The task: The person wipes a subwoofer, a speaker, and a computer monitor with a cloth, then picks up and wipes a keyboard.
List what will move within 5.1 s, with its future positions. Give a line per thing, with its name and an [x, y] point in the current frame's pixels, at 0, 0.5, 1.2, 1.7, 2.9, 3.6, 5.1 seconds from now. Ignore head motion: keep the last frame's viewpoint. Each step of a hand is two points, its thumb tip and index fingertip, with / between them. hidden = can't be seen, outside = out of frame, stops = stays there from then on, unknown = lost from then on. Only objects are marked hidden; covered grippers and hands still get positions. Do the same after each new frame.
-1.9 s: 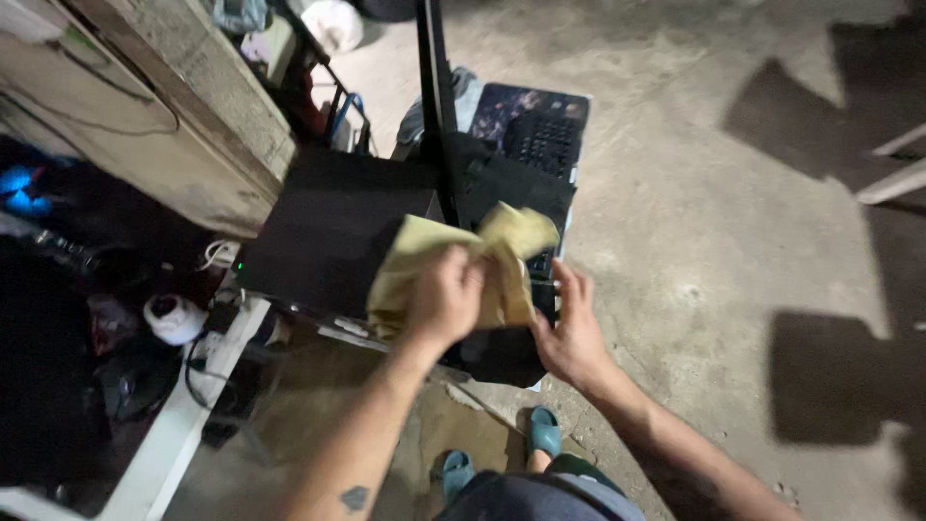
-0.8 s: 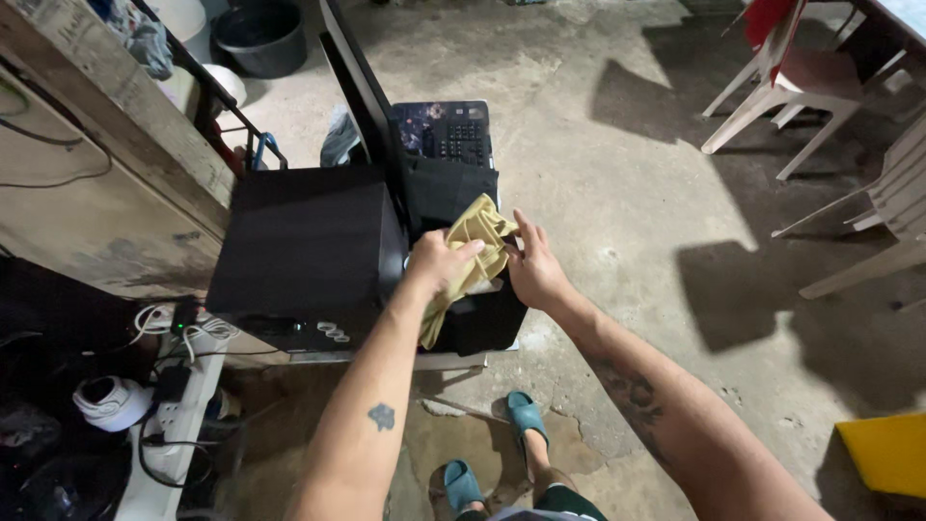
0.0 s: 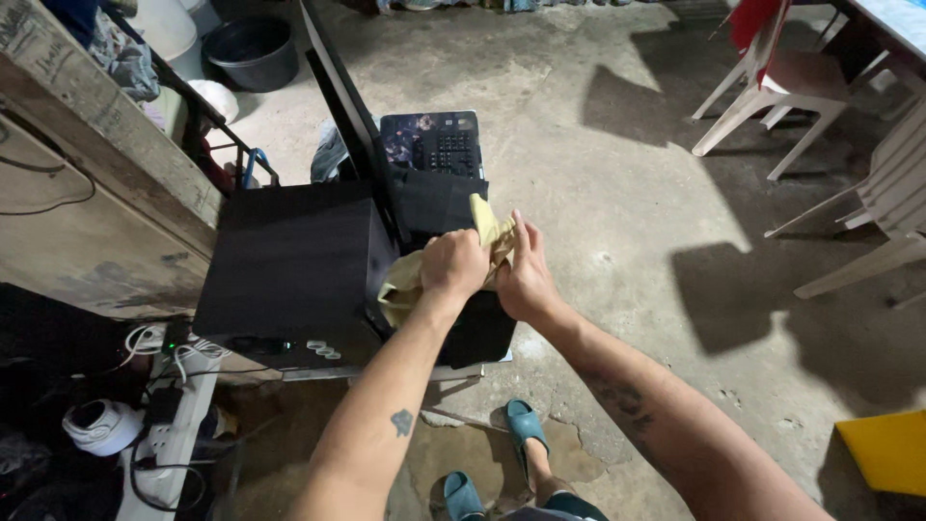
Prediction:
yellow cloth: [441, 258] [420, 272] [482, 259] [493, 290] [466, 254] [515, 286] [518, 309]
small black speaker: [477, 326] [484, 333] [480, 333] [489, 324] [500, 298] [493, 305] [488, 298]
left hand: [486, 242]/[477, 246] [495, 278]/[492, 275] [502, 277]/[470, 250] [503, 279]/[467, 235] [515, 275]/[467, 238] [519, 286]/[471, 259] [506, 274]/[471, 253]
right hand: [510, 265]/[521, 215] [493, 275]/[481, 237] [509, 270]/[519, 273] [476, 280]/[465, 271] [490, 259]/[473, 263] [508, 324]/[506, 302] [514, 325]/[508, 314]

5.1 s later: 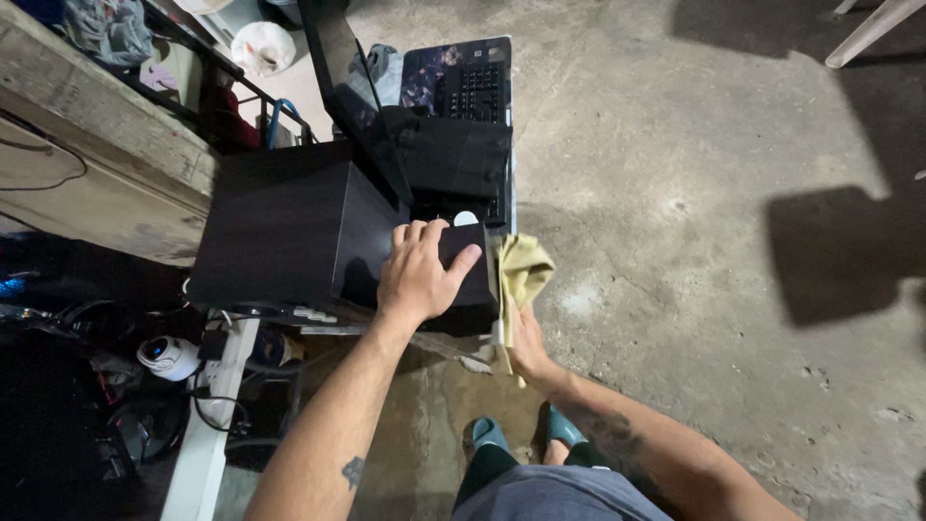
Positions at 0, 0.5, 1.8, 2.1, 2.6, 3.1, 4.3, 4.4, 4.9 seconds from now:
yellow cloth: [521, 278] [512, 308] [536, 326] [441, 284] [515, 278] [528, 305] [573, 352] [581, 347] [511, 284]
small black speaker: [457, 278] [455, 279] [444, 291] [411, 319] [439, 287] [445, 288] [460, 300] [466, 298] [459, 274]
left hand: [477, 252]/[443, 224] [470, 247]/[446, 225] [468, 253]/[447, 239] [451, 240]/[451, 243] [466, 248]/[447, 235] [468, 249]/[444, 242] [413, 301]/[494, 250] [414, 300]/[490, 239] [443, 313]/[476, 217]
right hand: [512, 297]/[512, 282] [509, 334]/[500, 317] [541, 329]/[538, 317] [429, 321]/[430, 303] [497, 310]/[504, 283] [532, 300]/[515, 301] [586, 358]/[567, 351] [593, 357]/[574, 346] [500, 312]/[490, 304]

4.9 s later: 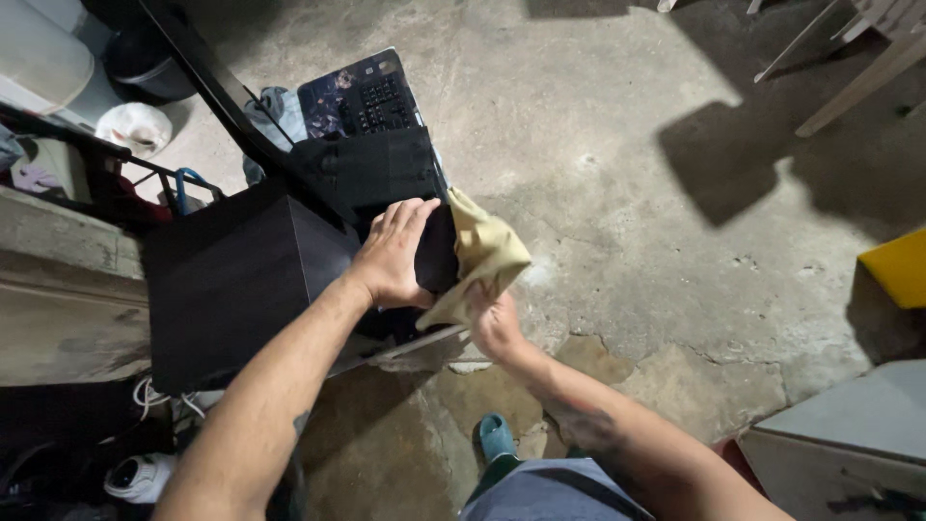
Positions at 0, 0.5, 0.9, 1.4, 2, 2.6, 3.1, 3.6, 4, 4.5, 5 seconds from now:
yellow cloth: [482, 258] [489, 239] [522, 284] [471, 252] [494, 249] [519, 255] [532, 298] [494, 240] [536, 250] [494, 243] [519, 224]
small black speaker: [435, 258] [430, 258] [431, 259] [425, 251] [441, 255] [449, 256] [447, 259] [439, 252] [449, 258] [450, 253] [450, 270]
left hand: [433, 300]/[433, 200] [414, 298]/[404, 200] [416, 299]/[403, 199] [426, 297]/[416, 200] [428, 295]/[420, 197] [429, 293]/[424, 197] [425, 296]/[415, 197] [429, 296]/[418, 196] [426, 298]/[416, 198] [433, 297]/[425, 198] [470, 261]/[444, 189]
right hand: [481, 286]/[469, 284] [483, 262]/[470, 270] [526, 296]/[521, 302] [465, 287]/[463, 290] [502, 291]/[492, 255] [519, 272]/[513, 248] [524, 303]/[521, 303] [492, 269]/[481, 258] [536, 272]/[527, 256] [502, 265]/[489, 241] [537, 254]/[510, 236]

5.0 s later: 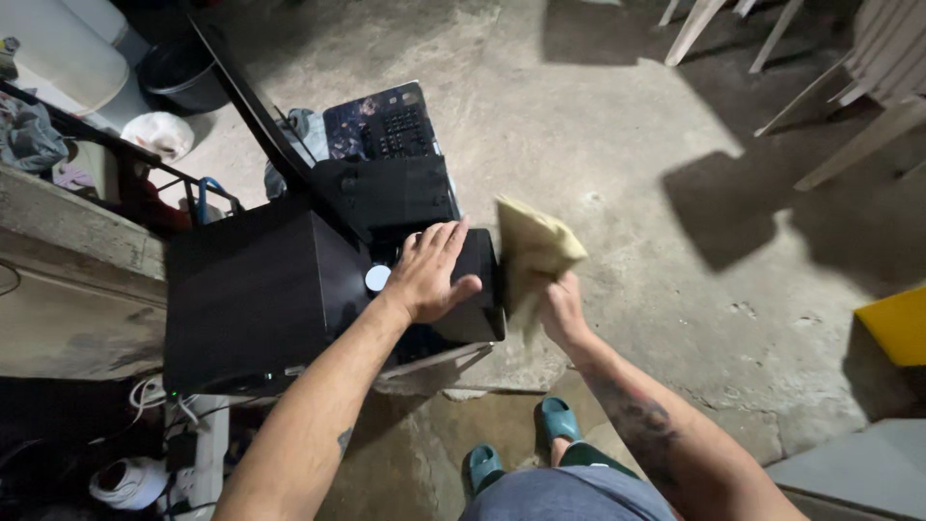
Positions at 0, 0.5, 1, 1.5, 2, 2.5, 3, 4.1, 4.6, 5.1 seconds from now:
yellow cloth: [532, 253] [498, 291] [478, 281] [472, 314] [460, 327] [436, 332] [469, 334] [467, 320] [471, 323] [459, 342]
small black speaker: [470, 289] [453, 336] [402, 322] [398, 321] [395, 320] [395, 320] [399, 318] [429, 305] [426, 303] [359, 303]
left hand: [484, 284]/[464, 216] [467, 261]/[455, 224] [486, 313]/[491, 285] [450, 282]/[456, 260] [419, 285]/[413, 260] [419, 330]/[361, 314] [443, 311]/[429, 295] [446, 309]/[447, 302] [431, 303]/[450, 292] [454, 323]/[434, 304]
right hand: [547, 284]/[523, 264] [485, 334]/[474, 307] [458, 356]/[442, 310] [478, 293]/[485, 255] [485, 301]/[472, 275] [476, 317]/[467, 298] [456, 306]/[466, 296] [440, 268]/[427, 242] [448, 271]/[432, 241] [445, 274]/[424, 243]

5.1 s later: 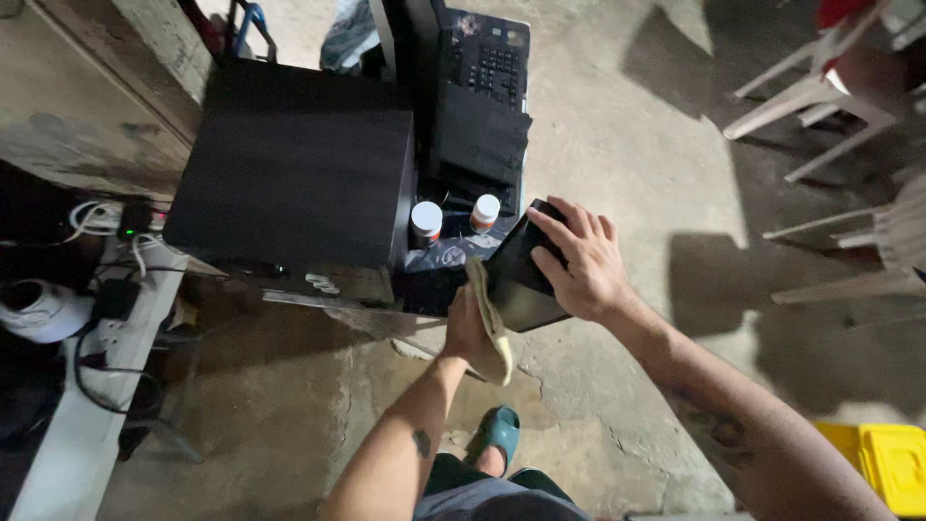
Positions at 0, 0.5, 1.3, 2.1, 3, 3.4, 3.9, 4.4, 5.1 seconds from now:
yellow cloth: [489, 321] [483, 316] [470, 296] [465, 317] [486, 294] [499, 299] [498, 298] [503, 311] [390, 378]
small black speaker: [530, 272] [487, 262] [484, 264] [492, 269] [534, 280] [544, 284] [552, 285] [547, 287] [541, 259]
left hand: [493, 300]/[478, 271] [470, 290]/[476, 283] [465, 292]/[470, 263] [468, 302]/[482, 285] [520, 220]/[523, 229] [503, 257]/[513, 236] [529, 307]/[529, 259] [512, 318]/[506, 278] [357, 382]/[363, 347]
right hand: [539, 256]/[531, 212] [534, 249]/[527, 209] [530, 250]/[523, 210] [530, 246]/[526, 210] [545, 241]/[540, 203] [547, 238]/[546, 199] [550, 237]/[543, 202] [523, 270]/[538, 212] [550, 284]/[519, 201]

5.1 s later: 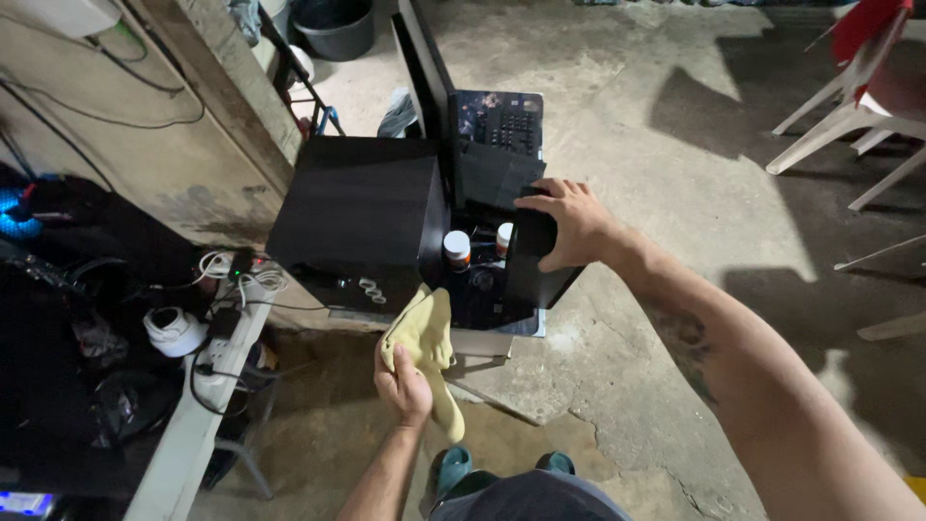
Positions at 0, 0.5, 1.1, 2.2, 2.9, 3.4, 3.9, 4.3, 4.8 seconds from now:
yellow cloth: [422, 347] [411, 356] [390, 339] [346, 347] [434, 374] [500, 379] [360, 213] [400, 161] [394, 195]
white-capped pill bottle: [457, 249] [457, 249] [457, 249] [492, 231] [483, 244] stops
left hand: [396, 346]/[402, 323] [386, 354]/[394, 334] [363, 340]/[375, 322] [320, 353]/[338, 334] [400, 328]/[416, 321] [425, 297]/[426, 293] [321, 174]/[325, 160] [316, 184]/[313, 149] [286, 176]/[298, 146]
right hand: [548, 266]/[517, 202] [533, 273]/[507, 195] [450, 303]/[448, 282] [468, 240]/[475, 234] [459, 394]/[457, 356] [518, 388]/[506, 365] [361, 252]/[369, 229] [364, 158]/[378, 163] [356, 185]/[367, 166]

